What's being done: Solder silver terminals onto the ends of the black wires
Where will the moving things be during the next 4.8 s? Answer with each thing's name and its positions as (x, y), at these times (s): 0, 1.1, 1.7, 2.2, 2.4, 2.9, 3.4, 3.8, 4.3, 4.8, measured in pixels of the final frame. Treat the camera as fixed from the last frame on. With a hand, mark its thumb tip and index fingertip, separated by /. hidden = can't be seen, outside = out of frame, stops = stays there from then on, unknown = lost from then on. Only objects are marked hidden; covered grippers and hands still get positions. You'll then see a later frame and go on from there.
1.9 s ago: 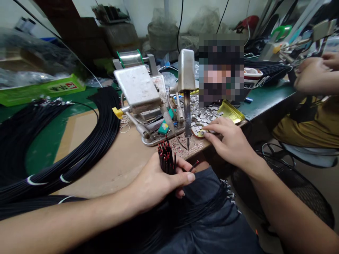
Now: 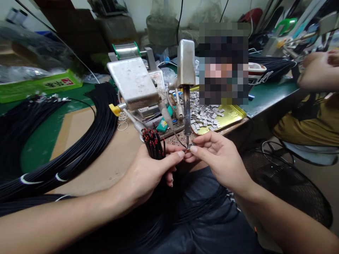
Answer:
bundle of black wires with red tips: (154, 145) (154, 145) (155, 145) (155, 146) (155, 146) (158, 149) (172, 166) (174, 170) (177, 178) (173, 171)
small silver terminal: (189, 147) (188, 150) (189, 150) (189, 151) (189, 151) (191, 152) (210, 171) hidden hidden hidden
left hand: (187, 153)/(183, 152) (188, 154)/(184, 154) (188, 154)/(184, 153) (190, 155)/(185, 154) (190, 156)/(185, 155) (194, 160)/(189, 157) (205, 180)/(198, 187) (207, 186)/(198, 195) (209, 214)/(205, 199) (200, 183)/(198, 190)
right hand: (189, 149)/(195, 143) (189, 152)/(194, 147) (190, 154)/(195, 149) (189, 154)/(195, 149) (189, 155)/(195, 150) (190, 154)/(195, 150) (212, 165)/(210, 169) (227, 174)/(229, 182) (183, 186)/(188, 182) (207, 172)/(212, 177)

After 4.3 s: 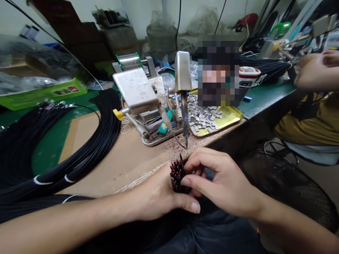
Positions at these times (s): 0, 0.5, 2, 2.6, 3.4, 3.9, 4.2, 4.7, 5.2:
bundle of black wires with red tips: (177, 176) (173, 171) (167, 159) (161, 151) (157, 145) stops
small silver terminal: hidden hidden (213, 123) (226, 120) (189, 148) stops
left hand: (207, 209)/(203, 196) (199, 181)/(197, 189) (200, 174)/(195, 165) (188, 164)/(187, 156) (186, 152)/(184, 156) stops
right hand: (183, 184)/(187, 180) (205, 171)/(209, 175) (213, 124)/(214, 123) (229, 115)/(230, 117) (190, 149)/(194, 143) (189, 148)/(194, 145) stops

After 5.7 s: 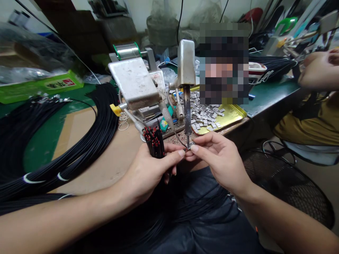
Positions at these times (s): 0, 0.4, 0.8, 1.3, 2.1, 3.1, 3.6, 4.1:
bundle of black wires with red tips: (155, 143) (155, 143) (156, 144) (156, 145) (155, 145) (182, 179) (182, 182) (172, 166)
left hand: (189, 152)/(185, 153) (188, 152)/(184, 153) (190, 155)/(185, 154) (190, 155)/(184, 154) (190, 154)/(186, 154) (211, 206)/(208, 210) (209, 208)/(204, 215) (204, 175)/(203, 184)
right hand: (192, 147)/(194, 143) (192, 147)/(194, 143) (190, 150)/(195, 146) (189, 151)/(197, 149) (188, 153)/(196, 150) (198, 174)/(191, 154) (193, 173)/(197, 172) (209, 153)/(207, 145)

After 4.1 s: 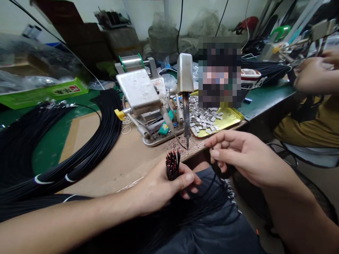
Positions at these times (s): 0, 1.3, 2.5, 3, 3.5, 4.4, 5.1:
bundle of black wires with red tips: (173, 167) (167, 158) (155, 147) (155, 147) (155, 146) (157, 148) (156, 148)
small silver terminal: hidden (211, 121) (189, 149) (188, 150) stops
left hand: (202, 175)/(202, 184) (197, 170)/(195, 165) (186, 151)/(183, 152) (187, 152)/(184, 153) (187, 151)/(185, 154) (188, 155)/(185, 154) (189, 157)/(186, 155)
right hand: (207, 154)/(205, 147) (213, 122)/(212, 118) (191, 151)/(192, 143) (190, 153)/(194, 146) (190, 151)/(194, 146) (189, 154)/(194, 150) (189, 154)/(194, 150)

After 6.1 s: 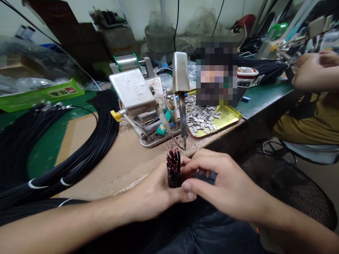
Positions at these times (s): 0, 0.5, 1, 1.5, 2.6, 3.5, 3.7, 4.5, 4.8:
bundle of black wires with red tips: (174, 171) (174, 172) (167, 168) (164, 165) (165, 161) (168, 166) (168, 165) (154, 149) (154, 149)
small silver terminal: hidden hidden hidden hidden hidden (213, 127) (214, 126) (189, 147) (186, 151)
left hand: (200, 195)/(199, 174) (199, 197)/(199, 181) (196, 176)/(195, 186) (197, 175)/(194, 183) (195, 175)/(190, 174) (199, 180)/(196, 181) (198, 178)/(195, 177) (188, 156)/(184, 155) (187, 155)/(184, 156)
right hand: (188, 182)/(185, 180) (185, 183)/(186, 185) (199, 169)/(200, 171) (187, 171)/(194, 175) (198, 164)/(199, 172) (215, 128)/(216, 130) (216, 126)/(216, 132) (191, 147)/(191, 142) (188, 152)/(192, 145)

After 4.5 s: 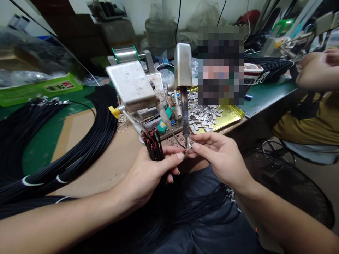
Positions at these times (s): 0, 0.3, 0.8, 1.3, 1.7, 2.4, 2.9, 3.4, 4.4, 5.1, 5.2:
bundle of black wires with red tips: (154, 147) (153, 147) (152, 146) (153, 146) (152, 146) (154, 147) (154, 147) (153, 148) (161, 154) (177, 177) (180, 181)
small silver terminal: (190, 145) (187, 149) (187, 149) (188, 149) (187, 149) (186, 151) (187, 151) (187, 151) (190, 156) hidden hidden
left hand: (189, 154)/(184, 154) (188, 154)/(185, 154) (187, 154)/(183, 154) (189, 154)/(183, 154) (188, 154)/(183, 154) (189, 156)/(185, 156) (189, 155)/(184, 154) (189, 155)/(184, 154) (196, 167)/(190, 164) (211, 192)/(209, 201) (211, 198)/(207, 210)
right hand: (192, 146)/(193, 140) (189, 151)/(193, 144) (189, 149)/(191, 144) (188, 148)/(191, 143) (188, 150)/(191, 144) (188, 152)/(191, 147) (187, 154)/(192, 149) (187, 153)/(192, 149) (190, 156)/(195, 152) (193, 165)/(183, 159) (190, 171)/(182, 162)

